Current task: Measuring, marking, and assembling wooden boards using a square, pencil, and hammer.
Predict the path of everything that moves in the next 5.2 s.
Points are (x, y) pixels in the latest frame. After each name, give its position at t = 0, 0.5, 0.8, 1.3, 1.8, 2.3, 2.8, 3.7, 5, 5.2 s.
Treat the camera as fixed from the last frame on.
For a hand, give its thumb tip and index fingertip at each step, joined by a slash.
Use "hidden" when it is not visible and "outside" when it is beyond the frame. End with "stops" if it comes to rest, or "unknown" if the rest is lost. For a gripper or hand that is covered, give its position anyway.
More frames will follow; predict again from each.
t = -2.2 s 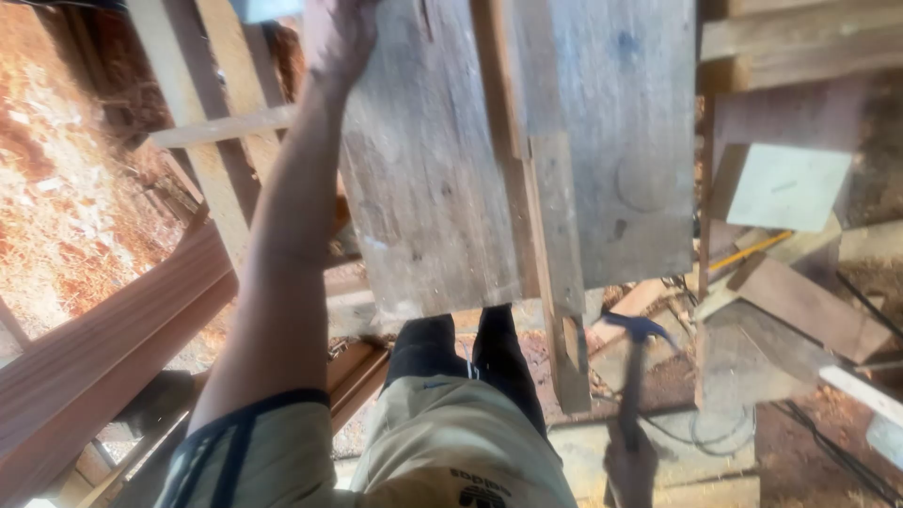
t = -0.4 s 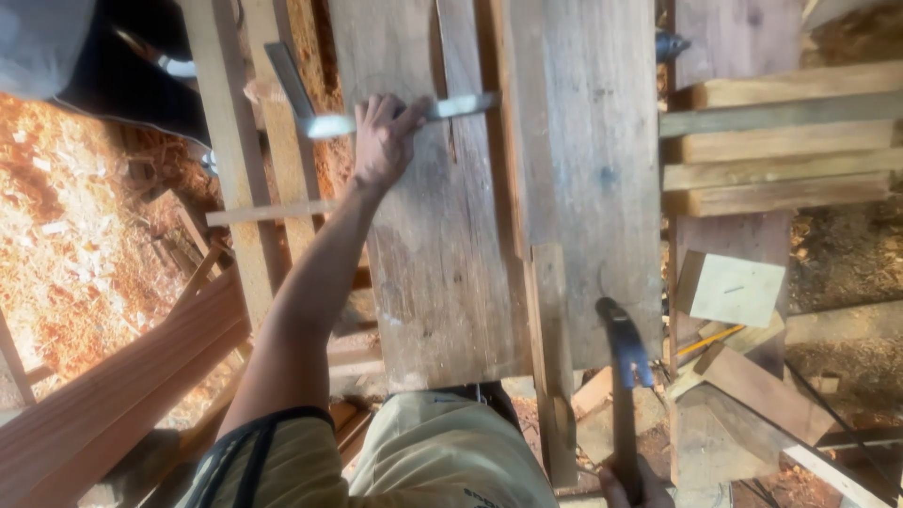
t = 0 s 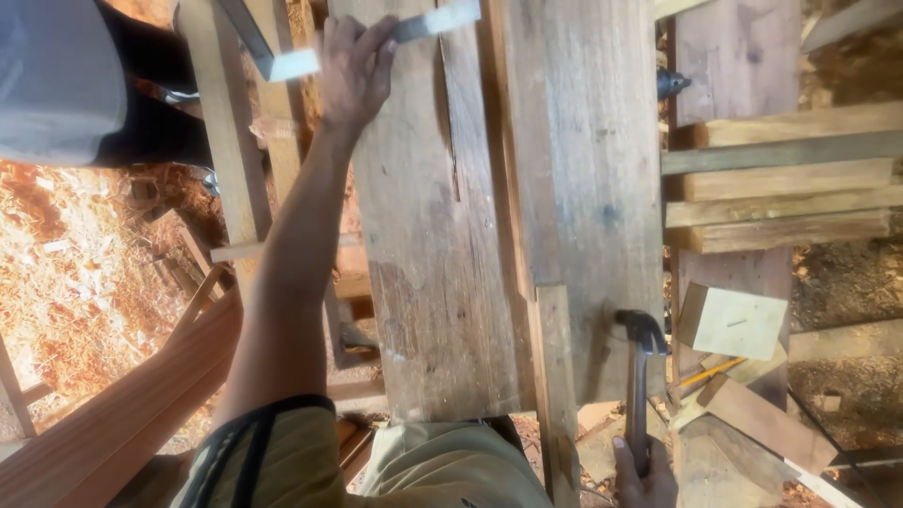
claw hammer with dark handle: (638, 388) (619, 358) (617, 353) (612, 349) (570, 198) outside outside outside (594, 43) outside
metal try square: (353, 44) (365, 31) (369, 34) (367, 34) (369, 35) (364, 34) (367, 33) (369, 32) (376, 28) (375, 26)
left hand: (395, 41)/(394, 24) (412, 29)/(412, 11) (418, 34)/(419, 15) stops
right hand: (618, 440)/(622, 442) (604, 410)/(629, 415) (601, 402)/(625, 408) (596, 399)/(616, 403) (554, 286)/(574, 243) outside outside outside (558, 147)/(580, 111) (479, 77)/(508, 30)

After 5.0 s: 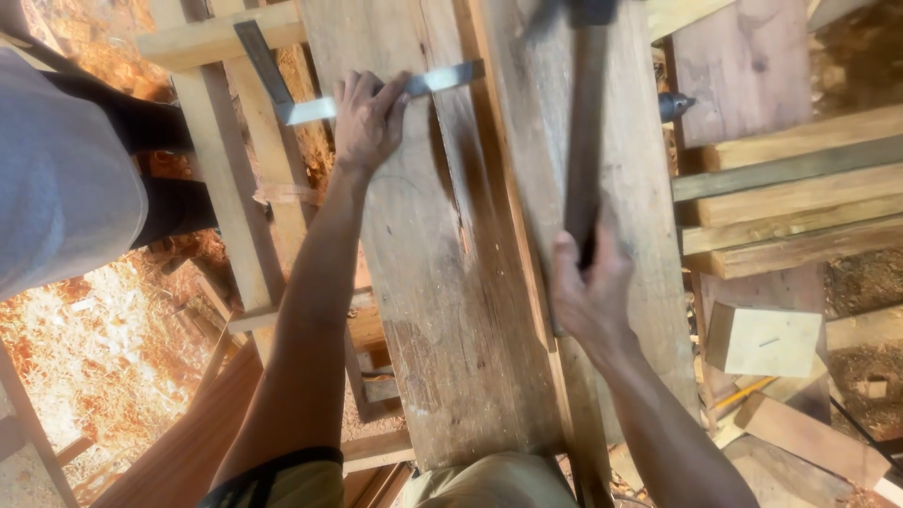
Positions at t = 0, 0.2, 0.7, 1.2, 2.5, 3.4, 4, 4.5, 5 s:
claw hammer with dark handle: (586, 120) (459, 57) (429, 21) (430, 28) (664, 353) (668, 365) (672, 360) (684, 467) hidden
metal try square: (364, 97) (362, 94) (359, 97) (360, 102) (363, 108) (396, 228) stops
left hand: (409, 96)/(408, 74) (405, 96)/(407, 78) (404, 94)/(407, 74) (405, 97)/(408, 80) (410, 102)/(409, 87) (439, 220)/(441, 207) stops
right hand: (559, 227)/(578, 184) (471, 158)/(496, 105) (436, 88)/(456, 44) (438, 104)/(464, 60) (645, 398)/(683, 377) (647, 430)/(691, 407) (657, 432)/(676, 421) outside unknown

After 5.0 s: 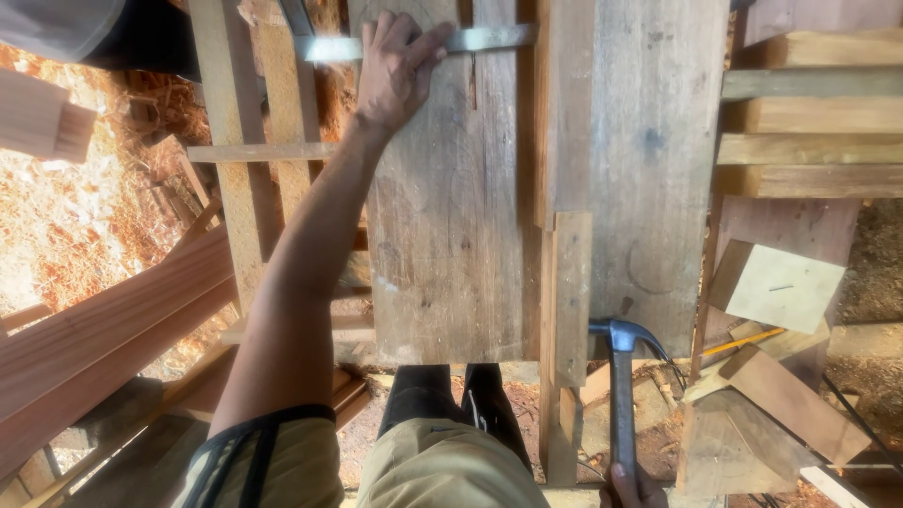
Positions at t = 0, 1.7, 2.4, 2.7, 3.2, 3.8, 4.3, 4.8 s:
claw hammer with dark handle: hidden (624, 238) (627, 213) (627, 209) (628, 205) (629, 203) (629, 216) (653, 248)
metal try square: (392, 44) (391, 43) outside outside outside outside hidden hidden

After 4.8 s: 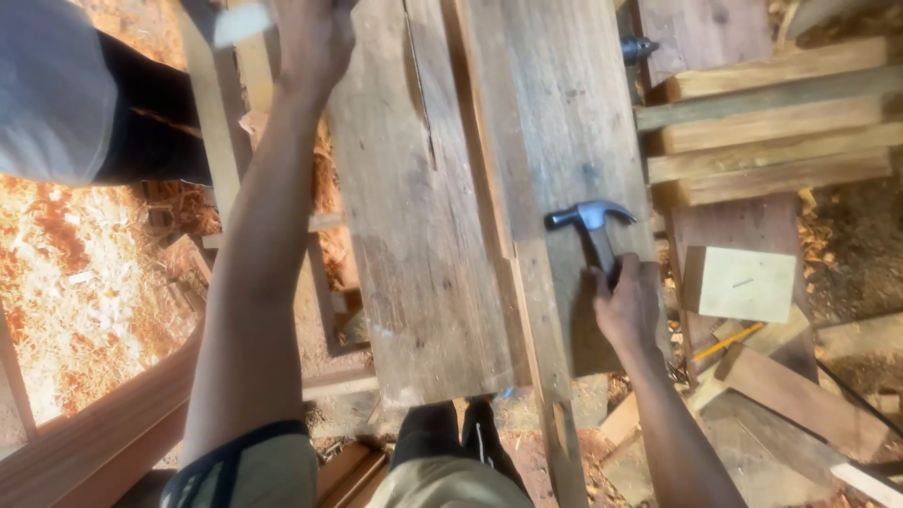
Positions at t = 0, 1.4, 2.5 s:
claw hammer with dark handle: (608, 268) (580, 146) (560, 99)
right hand: (591, 271)/(613, 272) (569, 116)/(575, 94) (539, 71)/(547, 49)

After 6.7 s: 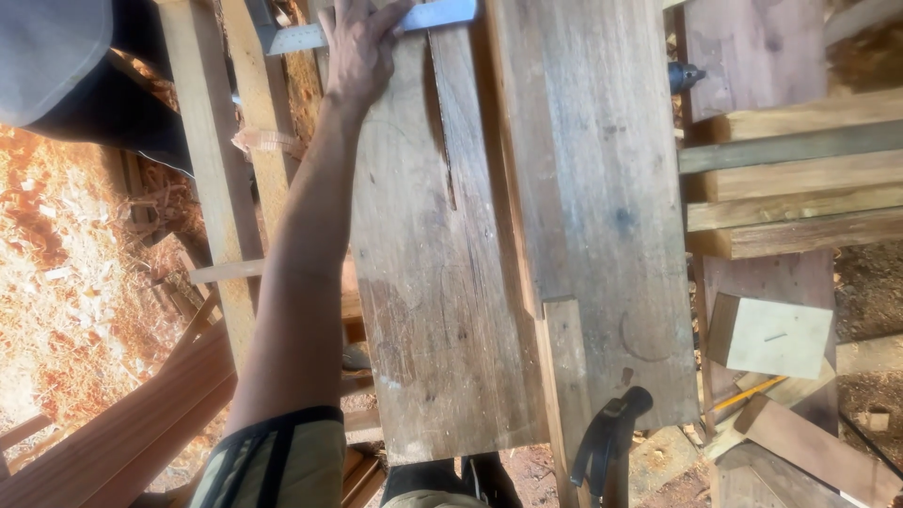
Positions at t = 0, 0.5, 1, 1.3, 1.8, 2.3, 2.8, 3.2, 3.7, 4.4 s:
claw hammer with dark handle: hidden hidden (697, 431) (663, 401) (681, 446) (670, 425) outside outside outside outside
metal try square: (353, 28) (353, 30) (540, 105) (643, 147) (675, 337) stops
left hand: (398, 29)/outside (400, 29)/(410, 6) (530, 20)/(532, 15) (644, 172)/(696, 185) (622, 403)/(549, 349) (595, 403)/(550, 363) (597, 409)/(555, 375) (594, 407)/(555, 373) stops

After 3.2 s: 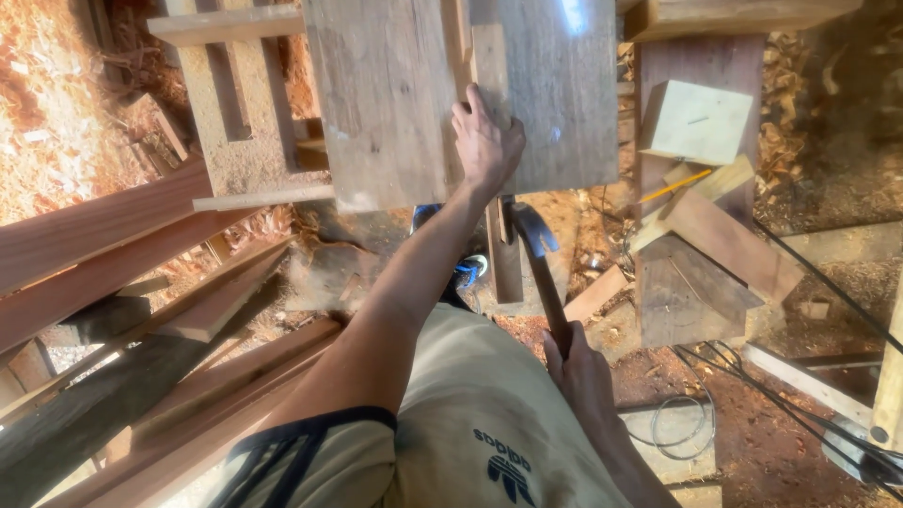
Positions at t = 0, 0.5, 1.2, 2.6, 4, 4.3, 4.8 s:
claw hammer with dark handle: (546, 282) (543, 280) (566, 290) (535, 289) (578, 254) (588, 180) (585, 150)
metal try square: (571, 13) (571, 13) (571, 13) (571, 13) outside outside outside
left hand: (511, 125)/(477, 92) (510, 125)/(477, 92) (511, 122)/(476, 91) (510, 121)/(476, 88) outside outside outside
right hand: (544, 335)/(552, 338) (541, 336)/(553, 339) (552, 347)/(561, 347) (537, 341)/(545, 340) (548, 298)/(543, 313) (568, 224)/(574, 240) (564, 199)/(574, 203)

